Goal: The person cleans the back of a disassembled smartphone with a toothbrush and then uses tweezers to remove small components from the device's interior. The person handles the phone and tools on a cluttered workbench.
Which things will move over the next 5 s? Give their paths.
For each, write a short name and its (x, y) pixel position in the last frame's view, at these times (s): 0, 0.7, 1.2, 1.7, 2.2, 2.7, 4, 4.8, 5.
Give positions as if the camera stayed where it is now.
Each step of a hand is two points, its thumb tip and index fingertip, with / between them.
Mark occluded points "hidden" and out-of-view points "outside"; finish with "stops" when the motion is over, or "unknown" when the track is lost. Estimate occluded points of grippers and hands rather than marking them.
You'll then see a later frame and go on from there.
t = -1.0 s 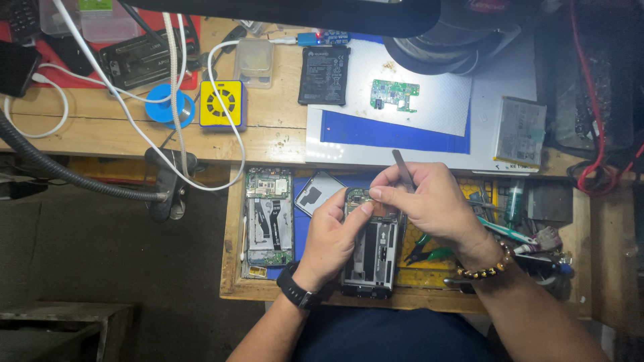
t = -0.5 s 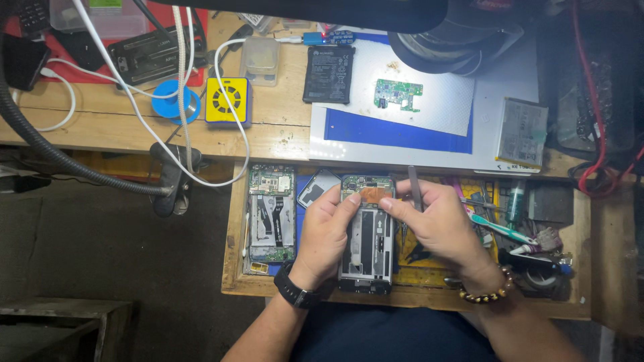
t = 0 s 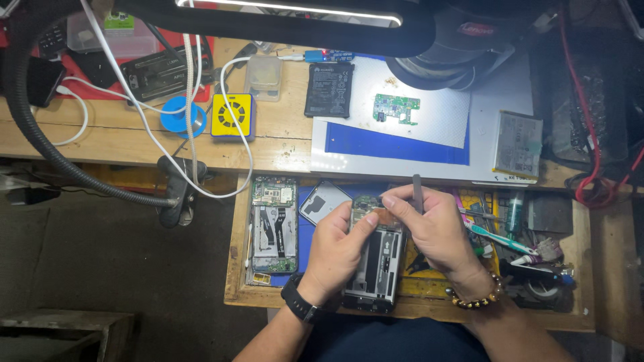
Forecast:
disassembled smartphone frame: (375, 256) (378, 254) (375, 259) (377, 258) (375, 259) (371, 249) (380, 226) (355, 234) (347, 243)
metal tweezers: (419, 199) (418, 199) (417, 202) (414, 201) (412, 201) (417, 192) (451, 183) (428, 210) (430, 211)
left hand: (373, 215)/(380, 208) (376, 217)/(383, 209) (356, 206)/(373, 217) (363, 210)/(372, 226) (362, 208)/(370, 223) (349, 196)/(368, 205) (381, 267)/(345, 209) (360, 248)/(355, 182) (327, 229)/(365, 200)
right hand: (389, 201)/(382, 202) (386, 199)/(381, 196) (384, 210)/(380, 200) (381, 214)/(385, 208) (378, 212)/(381, 207) (386, 198)/(380, 190) (412, 183)/(411, 174) (396, 211)/(386, 195) (397, 214)/(395, 196)

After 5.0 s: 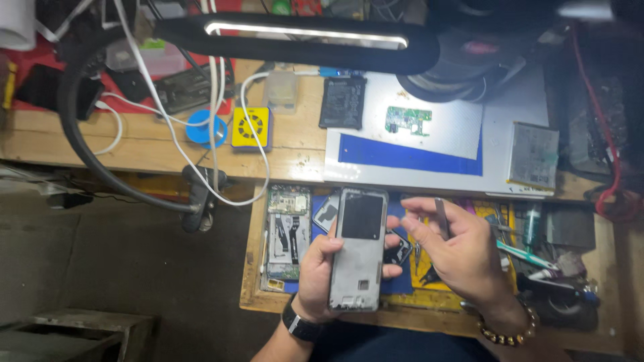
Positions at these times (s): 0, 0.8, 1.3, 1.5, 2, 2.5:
disassembled smartphone frame: (358, 250) (353, 244) (351, 232) (351, 231) (347, 227) (342, 227)
metal tweezers: (443, 221) (445, 218) (443, 229) (440, 227) (414, 262) (387, 297)
left hand: (339, 236)/(376, 209) (324, 206)/(376, 198) (325, 194)/(373, 187) (324, 194)/(373, 186) (321, 190)/(367, 183) (317, 192)/(360, 183)
right hand: (409, 223)/(407, 206) (432, 221)/(432, 202) (449, 239)/(448, 226) (444, 241)/(444, 225) (411, 259)/(406, 245) (402, 302)/(402, 295)

